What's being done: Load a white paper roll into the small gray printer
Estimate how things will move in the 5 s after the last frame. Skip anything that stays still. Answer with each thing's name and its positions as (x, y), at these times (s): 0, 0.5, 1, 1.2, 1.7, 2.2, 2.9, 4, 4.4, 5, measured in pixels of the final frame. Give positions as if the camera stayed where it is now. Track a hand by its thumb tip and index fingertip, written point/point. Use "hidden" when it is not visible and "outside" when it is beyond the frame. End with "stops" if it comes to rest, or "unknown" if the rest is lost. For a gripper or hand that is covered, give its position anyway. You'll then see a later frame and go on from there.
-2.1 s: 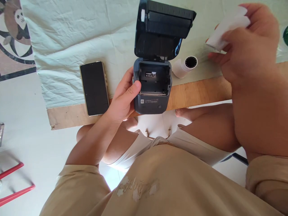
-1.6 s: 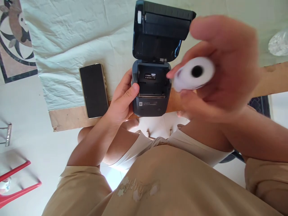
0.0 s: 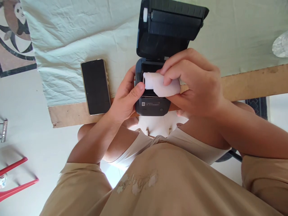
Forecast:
small gray printer: (153, 81) (155, 80) (155, 80) (155, 81) (155, 80) (156, 80) (156, 83) (156, 86) (155, 85) (155, 84)
white paper roll with narrow core: (161, 83) (163, 77) (156, 85) (156, 87) (156, 90) (157, 91) (157, 99) (156, 108) (154, 107) (154, 106)
left hand: (141, 76)/(145, 68) (144, 75)/(149, 67) (137, 77)/(149, 67) (142, 86)/(146, 68) (152, 95)/(147, 68) (153, 105)/(148, 69) (152, 100)/(147, 70) (146, 94)/(148, 65) (145, 89)/(147, 65) (151, 76)/(149, 69)
right hand: (166, 80)/(166, 89) (170, 78)/(167, 84) (167, 88)/(166, 96) (165, 98)/(164, 108) (164, 100)/(165, 92) unknown

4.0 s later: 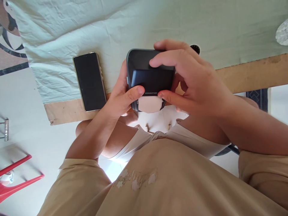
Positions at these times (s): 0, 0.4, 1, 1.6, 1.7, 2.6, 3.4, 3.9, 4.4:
small gray printer: (150, 79) (149, 78) (148, 77) (149, 76) (150, 76) (152, 73) (150, 70) stops
white paper roll with narrow core: (150, 103) (149, 102) (148, 100) (148, 99) (147, 99) (153, 78) (214, 35) (251, 9) (229, 30)
left hand: (139, 87)/(142, 57) (138, 82)/(141, 57) (143, 67)/(143, 61) (122, 61)/(136, 71) (122, 61)/(135, 74) (135, 60)/(148, 58) (134, 57)/(145, 64) (132, 57)/(146, 66) (135, 59)/(146, 66)
right hand: (163, 91)/(147, 67) (161, 89)/(146, 64) (161, 86)/(143, 63) (160, 90)/(150, 58) (158, 91)/(148, 57) (170, 68)/(160, 71) unknown

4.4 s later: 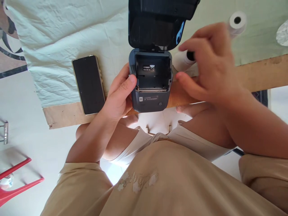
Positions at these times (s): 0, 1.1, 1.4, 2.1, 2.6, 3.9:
small gray printer: (151, 74) (150, 74) (151, 74) (153, 74) (157, 73) (145, 70)
white paper roll with wide black core: (184, 60) (182, 65) (187, 64) (188, 62) (187, 62) (188, 67)
left hand: (136, 63)/(146, 69) (126, 70)/(143, 70) (127, 67)/(144, 67) (117, 66)/(147, 65) (138, 51)/(153, 52) (110, 59)/(149, 48)
right hand: (181, 73)/(179, 49) (181, 77)/(172, 52) (184, 72)/(173, 52) (181, 73)/(179, 48) (182, 70)/(183, 53) (179, 61)/(179, 62)

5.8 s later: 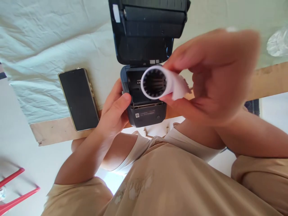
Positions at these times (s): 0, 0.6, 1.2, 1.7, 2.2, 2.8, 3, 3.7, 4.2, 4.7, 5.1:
small gray printer: (144, 90) (147, 90) (145, 90) (146, 91) (146, 96) (146, 95) (145, 95) (145, 95) (147, 95) (148, 91) (152, 93)
white paper roll with wide black core: (163, 83) (150, 92) (146, 104) (149, 103) (152, 121) (151, 120) (151, 120) (151, 121) (150, 121) (150, 106) (153, 104)
left hand: (121, 93)/(138, 79) (125, 90)/(138, 82) (136, 104)/(137, 82) (141, 109)/(138, 83) (141, 117)/(137, 85) (143, 103)/(139, 80) (143, 99)/(138, 81) (138, 94)/(139, 81) (120, 79)/(138, 88) (136, 98)/(140, 81) (141, 110)/(145, 78)
right hand: (160, 93)/(160, 72) (160, 87)/(159, 95) (150, 121)/(158, 123) (185, 65)/(188, 8) (168, 82)/(156, 71) (153, 110)/(146, 71) (151, 107)/(146, 69) (151, 106)/(147, 68) (152, 112)/(146, 67) (161, 88)/(167, 73) (157, 92)/(153, 88)

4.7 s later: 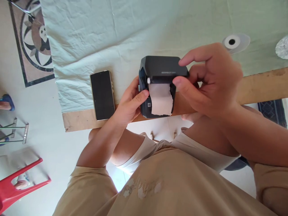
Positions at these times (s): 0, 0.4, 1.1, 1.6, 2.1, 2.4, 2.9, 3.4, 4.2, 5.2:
white paper roll with narrow core: (231, 43) (231, 43) (231, 43) (231, 43) (231, 43) (223, 49) (244, 28) (170, 86) (158, 92) (160, 98)
white paper roll with wide black core: (160, 96) (163, 95) (223, 56) (190, 73) (190, 70) stops
left hand: (149, 89)/(152, 78) (153, 98)/(156, 75) (151, 90)/(154, 81) (148, 87)/(154, 82) (151, 86)/(154, 81) (151, 86)/(153, 82) (151, 86)/(154, 82) (149, 87)/(153, 84) (144, 86)/(153, 82) (157, 108)/(151, 78)
right hand: (170, 79)/(175, 68) (166, 86)/(163, 84) (202, 55)/(196, 52) (180, 82)/(183, 72) (220, 43)/outside (205, 58)/(212, 34) (235, 31)/outside (160, 93)/(158, 78) (160, 97)/(163, 101) unknown

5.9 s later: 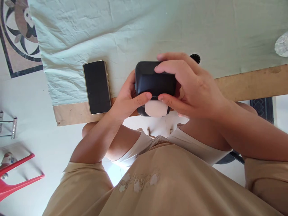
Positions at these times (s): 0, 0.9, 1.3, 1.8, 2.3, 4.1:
white paper roll with narrow core: (156, 107) (154, 108) (152, 106) (150, 106) (155, 85) (230, 41)
left hand: (150, 92)/(149, 72) (140, 89)/(146, 63) (134, 71)/(148, 77) (130, 69)/(140, 78) (134, 70)/(147, 70) (140, 75)/(152, 74)
right hand: (160, 95)/(153, 74) (157, 97)/(153, 71) (158, 97)/(152, 71) (157, 98)/(151, 67) (179, 67)/(173, 74) (218, 52)/(232, 16)

